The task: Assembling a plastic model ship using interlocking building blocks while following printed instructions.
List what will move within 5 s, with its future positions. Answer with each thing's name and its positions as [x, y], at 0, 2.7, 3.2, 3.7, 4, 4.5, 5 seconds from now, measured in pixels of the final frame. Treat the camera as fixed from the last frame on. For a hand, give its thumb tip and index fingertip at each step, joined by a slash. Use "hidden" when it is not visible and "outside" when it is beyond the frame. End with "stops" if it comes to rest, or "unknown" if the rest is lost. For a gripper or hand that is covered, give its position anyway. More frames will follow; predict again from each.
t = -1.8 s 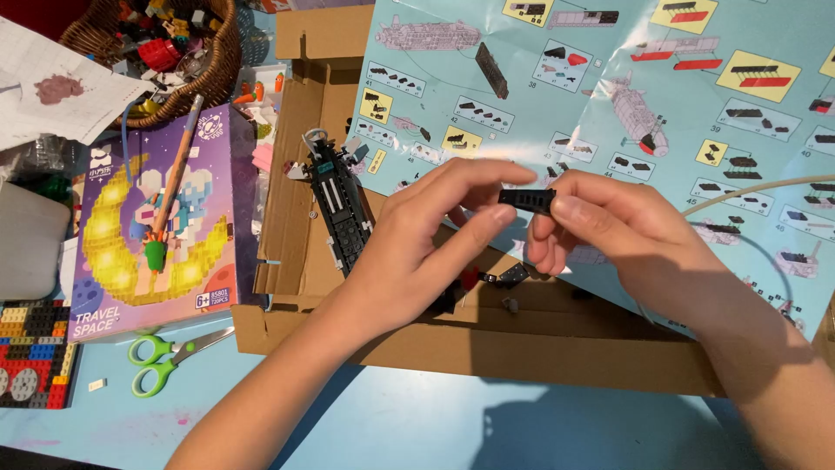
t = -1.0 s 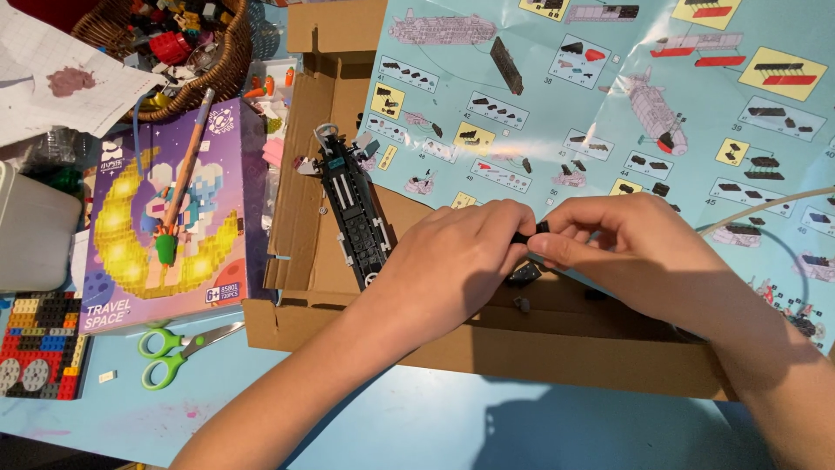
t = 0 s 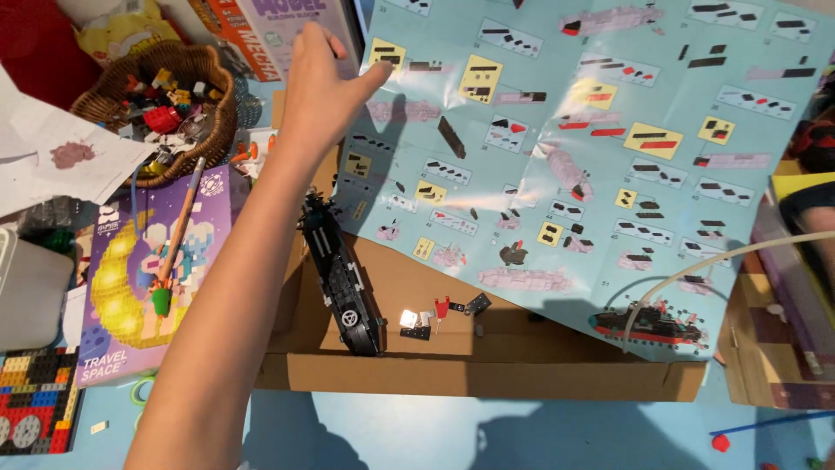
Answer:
small black block assembly: hidden [271, 142] [237, 117] [197, 88] [432, 266] [488, 198] [480, 223]
blue instruction sheet: [561, 163] [520, 179] [497, 155] [471, 129] stops
left hand: [386, 71]/[339, 65] [313, 147]/[314, 129] unknown

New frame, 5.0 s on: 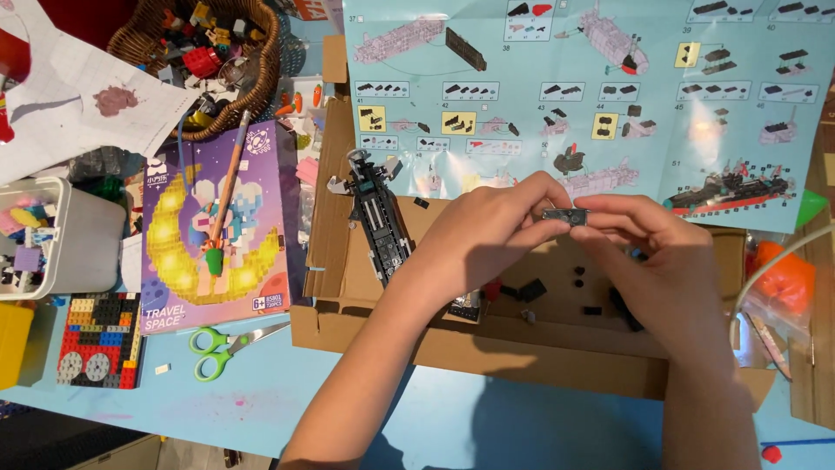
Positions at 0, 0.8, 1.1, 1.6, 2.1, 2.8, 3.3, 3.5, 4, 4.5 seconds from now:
small black block assembly: [565, 215] [505, 209] [321, 189] [337, 199] [334, 200] [347, 206] [360, 208] [385, 220] [412, 227] [415, 227]
blue instruction sheet: [581, 91] [581, 91] [581, 91] [581, 91] [581, 91] [575, 111] [570, 93] [566, 84] [564, 80] [570, 85]
left hand: [558, 224]/[558, 211] [493, 225]/[495, 203] [305, 204]/[313, 201] [318, 212]/[326, 217] [317, 213]/[325, 217] [329, 219]/[338, 221] [349, 219]/[355, 217] [383, 232]/[383, 218] [409, 243]/[405, 222] [410, 243]/[406, 222]
right hand: [581, 235]/[580, 207] [611, 248]/[604, 216] [657, 238]/[645, 219] [648, 317]/[631, 296] [660, 289]/[659, 294] [713, 175]/[690, 134] [618, 169]/[614, 142] [587, 159]/[586, 137] [570, 175]/[582, 168] [574, 192]/[600, 199]

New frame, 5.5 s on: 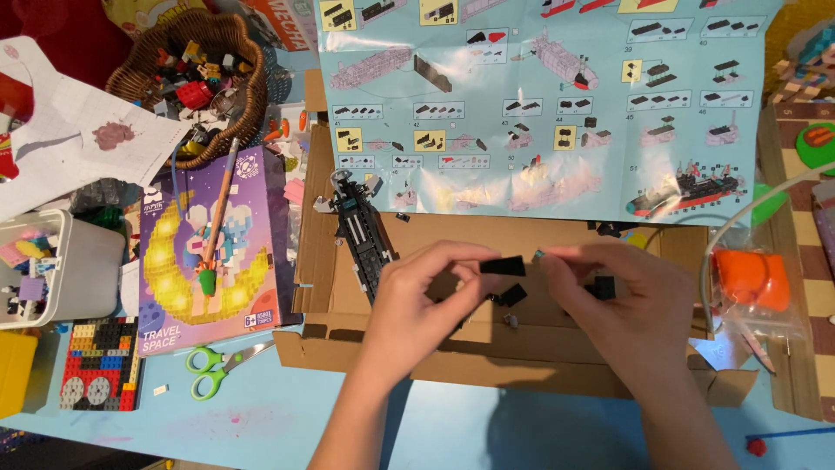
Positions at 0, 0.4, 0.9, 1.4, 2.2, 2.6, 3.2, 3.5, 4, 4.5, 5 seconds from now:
small black block assembly: [502, 266] [540, 255] [501, 258] [498, 263] [502, 257] [499, 263] [499, 256] [499, 261] [499, 262] [496, 259] [491, 259]
tiny teal block: [538, 255] [550, 245] [560, 253] [539, 255] [521, 248] [536, 253] [514, 255] [503, 263] [503, 261] hidden hidden
left hand: [484, 276]/[494, 255] [532, 265]/[542, 246] [492, 268]/[494, 251] [492, 273]/[493, 257] [490, 273]/[494, 251] [489, 267]/[491, 263] [479, 256]/[487, 257] [487, 258]/[497, 266] [488, 256]/[508, 280] [495, 266]/[507, 271] [489, 265]/[500, 271]
right hand: [551, 257]/[549, 253] [564, 249]/[564, 243] [574, 255]/[576, 260] [552, 250]/[546, 258] [540, 254]/[529, 244] [544, 255]/[540, 245] [523, 264]/[522, 259] [512, 267]/[517, 258] [512, 263]/[519, 256] [505, 265]/[507, 259] [502, 265]/[503, 261]

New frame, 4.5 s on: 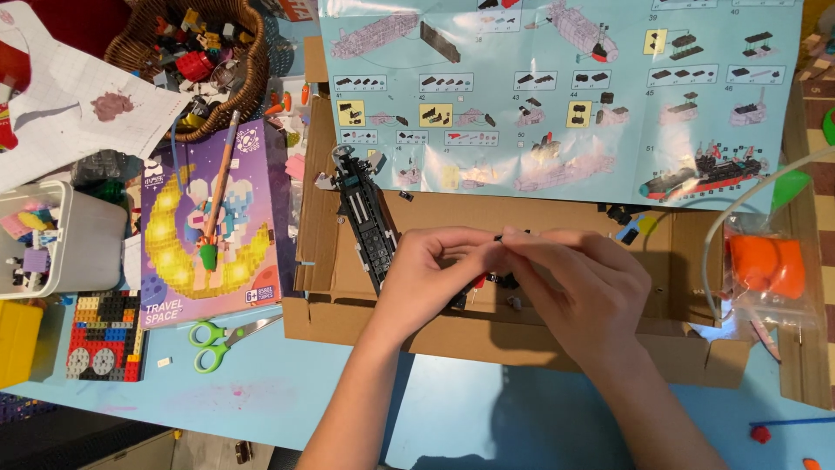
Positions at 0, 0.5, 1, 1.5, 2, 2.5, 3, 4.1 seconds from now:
small black block assembly: [498, 239] [494, 238] [495, 240] [494, 240] [498, 232] [512, 236] stops
left hand: [498, 246]/[510, 252] [491, 245]/[503, 251] [493, 245]/[502, 254] [491, 253]/[502, 242] [477, 233]/[492, 224] [491, 236]/[511, 229] [487, 233]/[504, 224] [492, 238]/[506, 228]
right hand: [508, 246]/[510, 239] [505, 245]/[506, 241] [507, 249]/[510, 242] [507, 253]/[505, 239] [522, 251]/[526, 205] [522, 247]/[519, 226] stops

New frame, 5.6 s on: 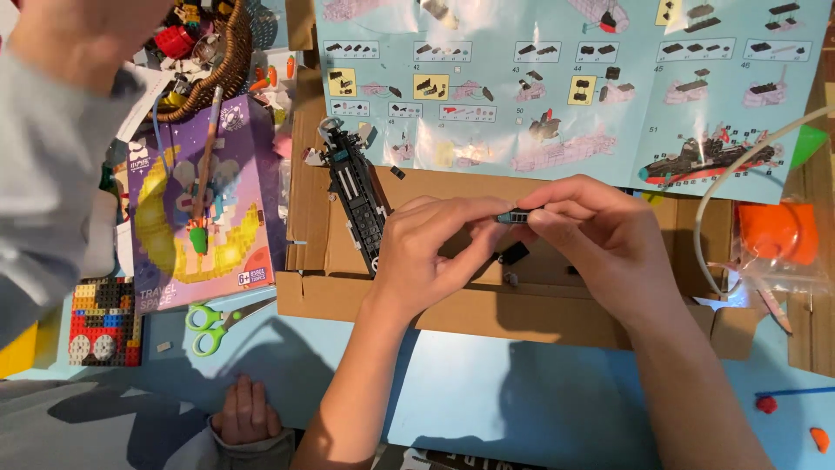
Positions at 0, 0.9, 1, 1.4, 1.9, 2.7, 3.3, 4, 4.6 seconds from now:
small black block assembly: [514, 217] [519, 222] [518, 221] [514, 220] [509, 217] [504, 210] [505, 214] [506, 372] [498, 391]
tiny teal block: [504, 218] [501, 223] [500, 222] [498, 221] [496, 217] [489, 212] [493, 213] [494, 374] [485, 394]
shallow cardboard box: [511, 211] [511, 211] [511, 211] [511, 211] [511, 211] [511, 211] [511, 211] [520, 221] [512, 229]
left hand: [493, 222]/[505, 211] [492, 227]/[497, 218] [493, 226]/[497, 217] [497, 228]/[492, 218] [493, 225]/[487, 212] [486, 220]/[490, 201] [489, 224]/[494, 203] [500, 379]/[493, 366] [491, 398]/[484, 388]
right hand: [537, 215]/[521, 210] [525, 231]/[520, 215] [524, 229]/[520, 215] [526, 227]/[518, 214] [521, 230]/[517, 211] [515, 222]/[535, 157] [517, 227]/[524, 201] [624, 369]/[627, 333] [606, 391]/[613, 371]

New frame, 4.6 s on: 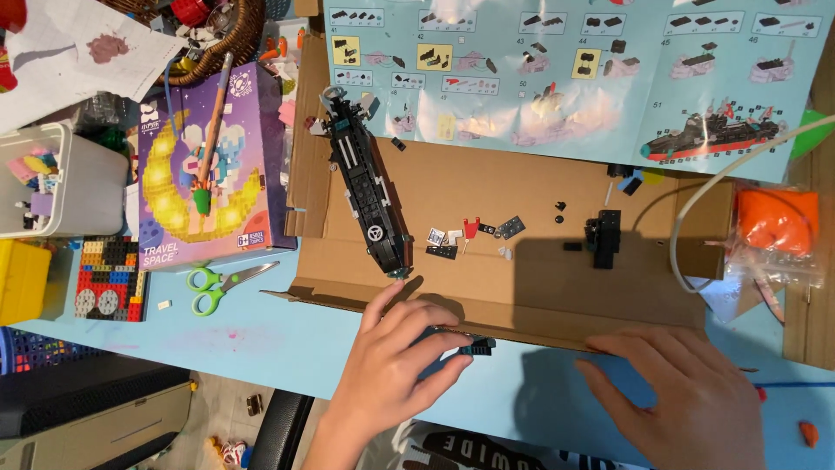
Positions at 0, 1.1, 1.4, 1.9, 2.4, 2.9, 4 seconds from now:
small black block assembly: [478, 346] [424, 320] [333, 256] [375, 196] [425, 184] [446, 157] [428, 159]
tiny teal block: [465, 349] [364, 307] [343, 252] [310, 166] [378, 153] hidden hidden
left hand: [469, 352]/[464, 343] [368, 309]/[367, 293] [291, 246]/[290, 233] [315, 170]/[312, 149] [366, 155]/[377, 135] [376, 114]/[385, 103] [372, 124]/[371, 111]
right hand: [588, 358]/[596, 338] [481, 229]/[481, 211] [456, 219]/[466, 194] [364, 203]/[366, 167] [402, 166]/[397, 149] [426, 141]/[429, 119] [410, 144]/[412, 123]

